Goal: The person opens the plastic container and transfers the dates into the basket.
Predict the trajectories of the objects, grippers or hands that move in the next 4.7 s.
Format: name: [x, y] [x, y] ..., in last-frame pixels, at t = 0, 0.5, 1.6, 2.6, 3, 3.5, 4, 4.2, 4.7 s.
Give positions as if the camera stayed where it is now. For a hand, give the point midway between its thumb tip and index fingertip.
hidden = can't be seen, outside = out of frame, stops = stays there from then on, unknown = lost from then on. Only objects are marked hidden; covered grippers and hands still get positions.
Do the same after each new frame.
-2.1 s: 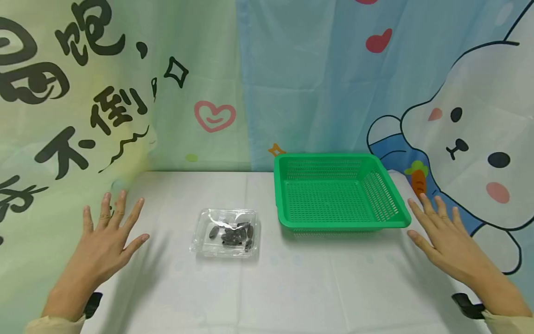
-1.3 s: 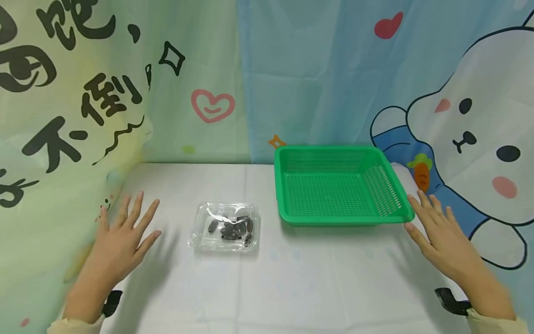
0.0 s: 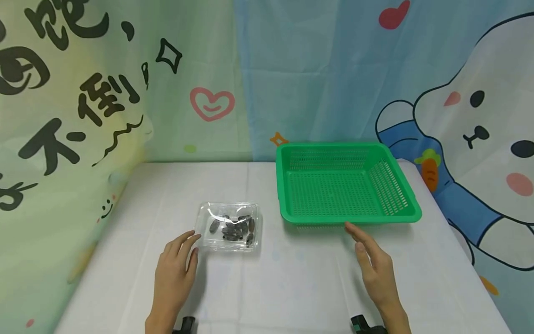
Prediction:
right hand: [356, 231] [321, 234] [237, 242] [215, 235] [213, 236] [208, 234] [207, 236] [207, 239] [206, 246]

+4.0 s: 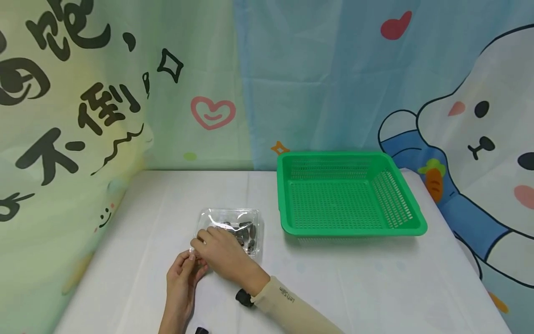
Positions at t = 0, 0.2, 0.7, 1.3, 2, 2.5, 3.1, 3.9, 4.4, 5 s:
clear plastic clamshell container: [229, 232] [229, 232] [230, 232] [230, 232] [230, 232] [229, 233] [227, 231] [222, 227] stops
left hand: [206, 249] [206, 249] [207, 250] [206, 250] [206, 249] [206, 249] [206, 249] [202, 247] [201, 242] [201, 238]
right hand: [206, 247] [206, 251] [205, 258] [205, 262] [205, 261] [209, 250] [227, 249] [252, 240] [256, 238] [256, 233]

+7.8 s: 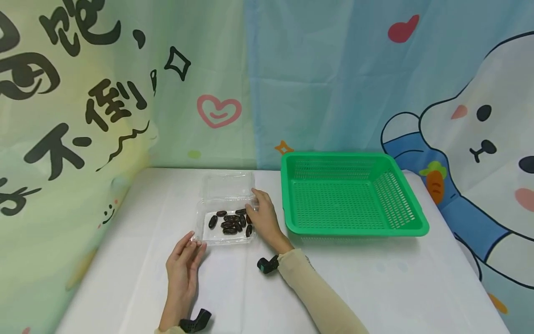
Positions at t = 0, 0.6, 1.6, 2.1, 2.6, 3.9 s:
dark brown date: [230, 218] [230, 218] [230, 219] [229, 218] [228, 218] [228, 203]
right hand: [256, 195] [243, 205] [243, 216] [239, 216] [239, 217] [236, 203]

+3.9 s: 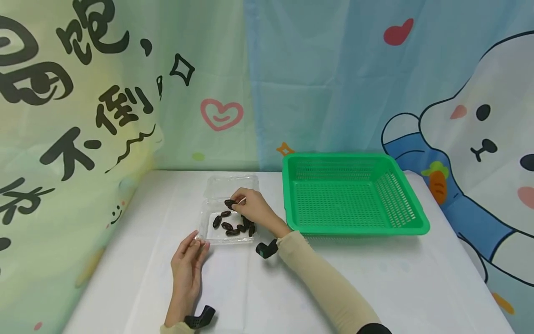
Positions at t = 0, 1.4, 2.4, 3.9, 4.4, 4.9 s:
dark brown date: [230, 203] [296, 173] [305, 188] stops
right hand: [238, 203] [304, 172] [312, 184] [303, 179] [283, 179] [260, 195]

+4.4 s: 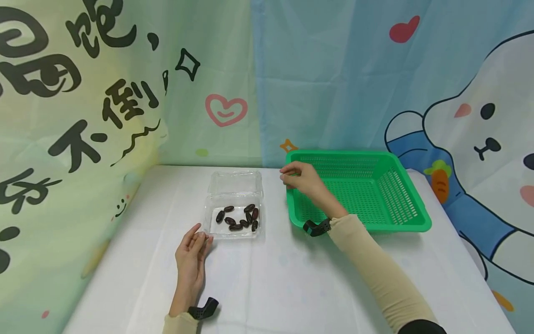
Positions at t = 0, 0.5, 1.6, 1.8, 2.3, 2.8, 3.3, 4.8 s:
dark brown date: [244, 224] [244, 224] [242, 222] [240, 221] [238, 221] [235, 221] [232, 222] [246, 179]
right hand: [287, 175] [263, 190] [242, 222] [243, 222] [244, 220] [245, 221] [244, 220] [256, 181]

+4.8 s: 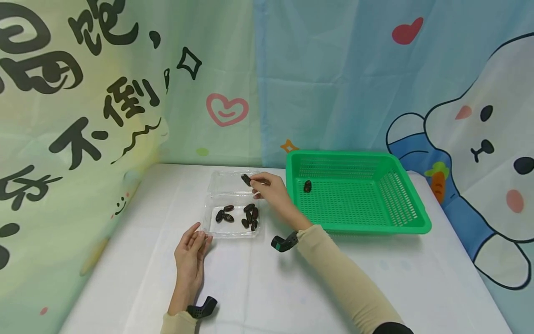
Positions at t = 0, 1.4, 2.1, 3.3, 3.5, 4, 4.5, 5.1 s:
dark brown date: [246, 179] [313, 171] [313, 186] [318, 185] stops
right hand: [256, 181] [320, 172] [327, 181] [322, 181] [323, 178] [303, 166] [271, 177] [246, 201]

